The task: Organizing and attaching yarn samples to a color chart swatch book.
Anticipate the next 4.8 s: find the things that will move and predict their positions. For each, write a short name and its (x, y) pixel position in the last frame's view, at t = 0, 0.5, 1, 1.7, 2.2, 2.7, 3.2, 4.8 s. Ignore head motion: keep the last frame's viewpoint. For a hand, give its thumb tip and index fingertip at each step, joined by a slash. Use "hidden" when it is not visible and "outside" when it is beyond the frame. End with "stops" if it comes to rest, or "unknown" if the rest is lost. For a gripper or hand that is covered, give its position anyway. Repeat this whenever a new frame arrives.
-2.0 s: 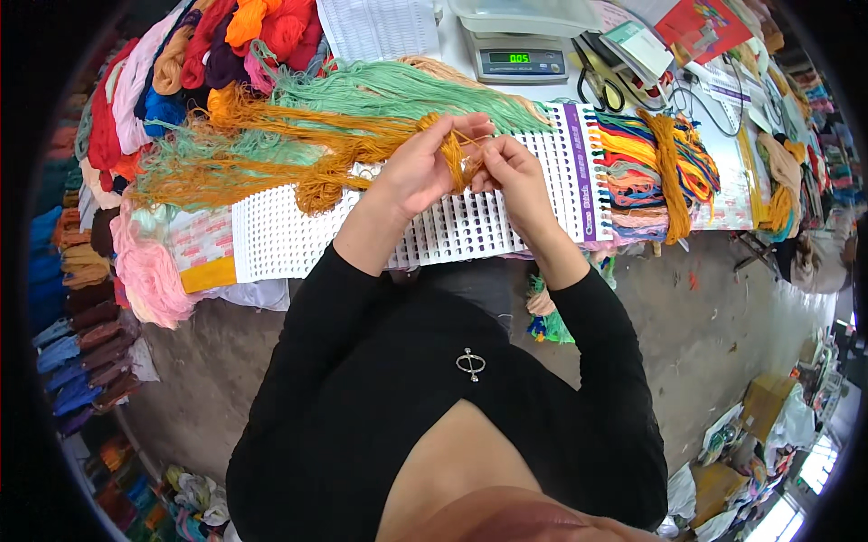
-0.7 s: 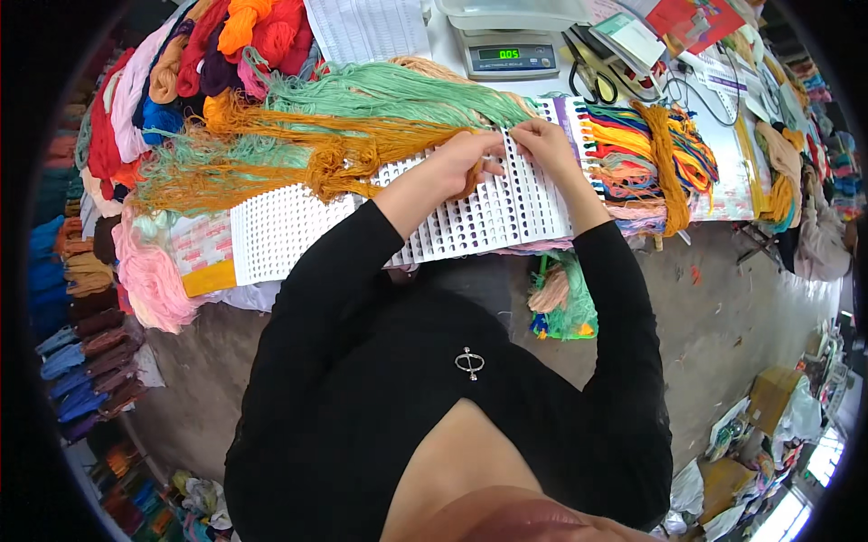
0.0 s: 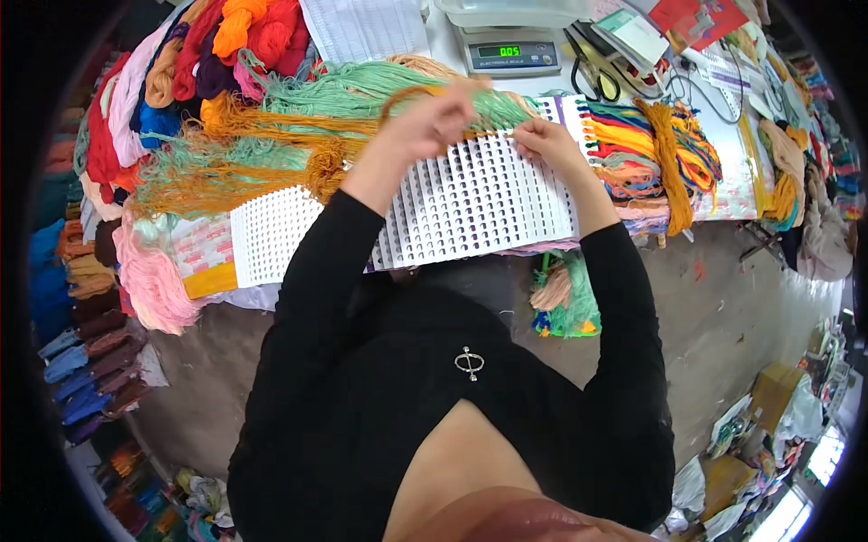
thin bundle of ochre threads: (330, 165) (319, 164) (347, 162) (344, 168) (335, 172) (340, 172) (332, 173) (378, 170)
left hand: (475, 104)/(489, 100) (251, 110)/(259, 108) (446, 122)/(486, 126) (213, 189)/(217, 185) (451, 117)/(477, 125) (515, 130)/(519, 131) (488, 102)/(496, 109) (241, 173)/(244, 177)
right hand: (518, 134)/(515, 137) (514, 132)/(509, 140) (469, 151)/(466, 159) (754, 159)/(750, 160) (551, 130)/(549, 130) (525, 128)/(525, 133) (526, 131)/(524, 136) (755, 176)/(749, 176)

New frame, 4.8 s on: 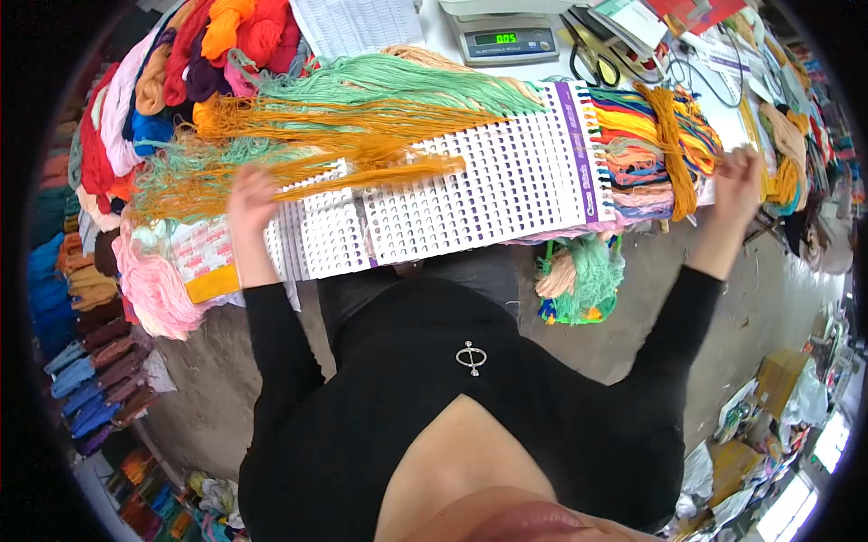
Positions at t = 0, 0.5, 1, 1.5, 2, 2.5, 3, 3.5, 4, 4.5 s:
thin bundle of ochre threads: (373, 165) (340, 169) (342, 166) (338, 166) (333, 163) (342, 165) (334, 170) (331, 173) (347, 174) (348, 157)
left hand: (233, 179)/(236, 183) (471, 106)/(497, 117) (526, 115)/(529, 117) (515, 115)/(521, 119) (263, 105)/(272, 101) (459, 106)/(504, 112) (395, 109)/(424, 126) (234, 143)/(254, 121) (511, 104)/(527, 123) (534, 117)/(537, 123)
right hand: (756, 158)/(750, 158) (555, 115)/(551, 114) (532, 113)/(531, 118) (535, 119)/(533, 125) (533, 117)/(525, 126) (489, 137)/(485, 147) (574, 128)/(564, 121) (744, 156)/(741, 151) (539, 115)/(538, 120) (541, 114)/(541, 120)

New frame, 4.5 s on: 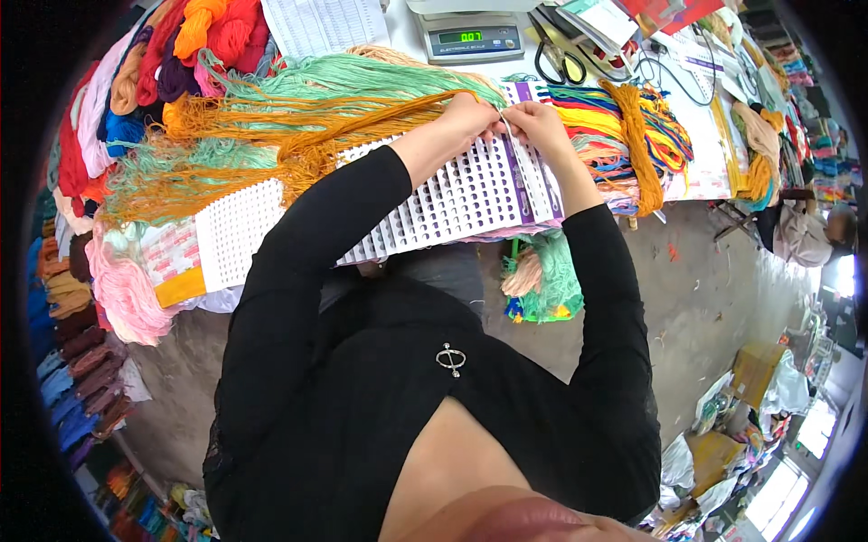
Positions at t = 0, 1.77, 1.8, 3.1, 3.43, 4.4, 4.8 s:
left hand: (498, 114)/(502, 120) (409, 92)/(455, 101) (403, 94)/(447, 102) (506, 115)/(509, 118) (491, 67)/(494, 76) (388, 101)/(415, 100) (426, 98)/(468, 111)
right hand: (506, 111)/(506, 118) (472, 133)/(467, 140) (476, 132)/(471, 139) (518, 111)/(516, 115) (515, 118)/(515, 121) (467, 131)/(462, 130) (468, 132)/(460, 142)

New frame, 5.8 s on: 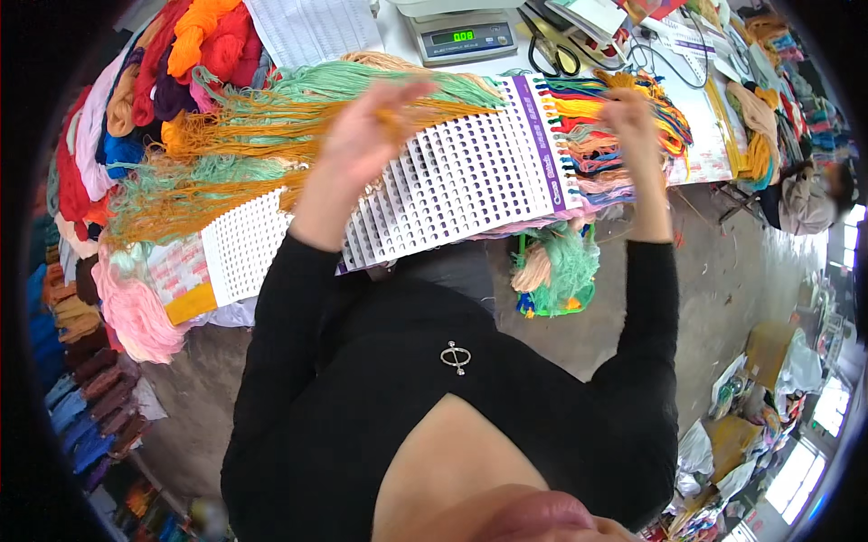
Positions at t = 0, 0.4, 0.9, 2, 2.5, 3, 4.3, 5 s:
thin bundle of ochre threads: (305, 183) (342, 171) (345, 157) (338, 172) (401, 215) (400, 204) (345, 208) (369, 248)
thick ochre yarn skein: (624, 84) (624, 84) (624, 84) (624, 84) (624, 84) (624, 84) (650, 112) (552, 257)
left hand: (377, 82)/(410, 79) (513, 98)/(520, 113) (505, 89)/(507, 99) (434, 123)/(442, 87) (388, 223)/(407, 251) (384, 206)/(402, 197) (237, 220)/(235, 208) (424, 285)/(446, 255)
right hand: (613, 109)/(611, 102) (525, 107)/(524, 112) (523, 109)/(523, 111) (443, 153)/(425, 144) (445, 195)/(435, 182) (425, 189)/(415, 178) (654, 105)/(659, 99) (566, 278)/(565, 238)

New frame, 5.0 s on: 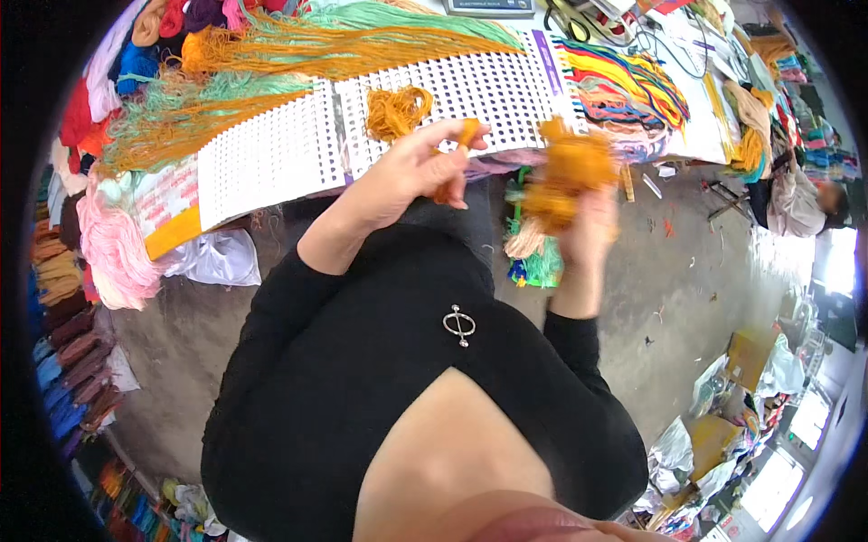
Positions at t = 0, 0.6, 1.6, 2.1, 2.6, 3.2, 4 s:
thin bundle of ochre threads: (404, 117) (418, 176) (556, 237) (501, 241) (538, 247) hidden hidden
thick ochre yarn skein: (570, 176) hidden (559, 235) (500, 239) (539, 243) (495, 197) (495, 197)
left hand: (459, 153)/(477, 140) (496, 274)/(516, 260) (307, 248)/(306, 227) (302, 247)/(296, 226) (322, 238)/(321, 216) (319, 249)/(328, 225) (316, 251)/(322, 227)
right hand: (587, 188)/(583, 157) (488, 246)/(490, 222) (612, 209)/(607, 207) (533, 197)/(550, 188) (572, 215)/(581, 199) (573, 218)/(404, 309) (565, 122)/(458, 141)

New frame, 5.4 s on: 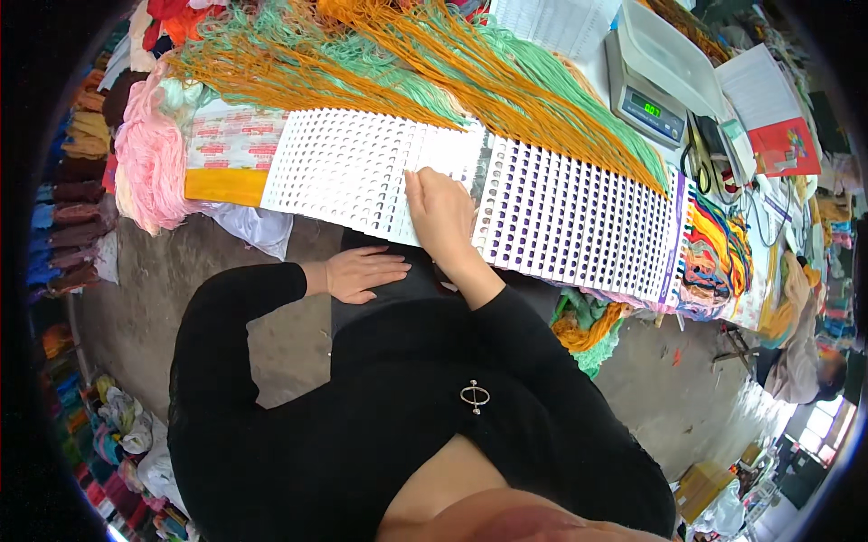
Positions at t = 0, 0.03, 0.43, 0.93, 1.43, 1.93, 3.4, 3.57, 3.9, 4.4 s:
light pink yarn skein: (151, 160) (151, 160) (151, 160) (160, 128) (151, 152) (141, 144) (267, 279) (259, 286) (348, 310) (557, 279)
pale mint yarn skein: (180, 98) (180, 98) (180, 98) (180, 98) (180, 98) (180, 98) (180, 98) (164, 132) (166, 124) (173, 140)
left hand: (374, 294)/(403, 274) (373, 295)/(401, 274) (334, 267)/(351, 255) (165, 98)/(130, 124) (125, 157)/(121, 141) (162, 95)/(128, 105) (214, 81)/(223, 61) (190, 96)/(190, 73) (138, 105)/(148, 105) (210, 21)/(217, 18)
right hand: (410, 176)/(424, 192) (408, 177)/(421, 193) (421, 185)/(434, 200) (427, 180)/(439, 198) (425, 181)/(438, 197) (422, 185)/(433, 198) (307, 191)/(305, 183) (363, 133)/(366, 126) (430, 116)/(461, 107) (533, 344)/(530, 277)

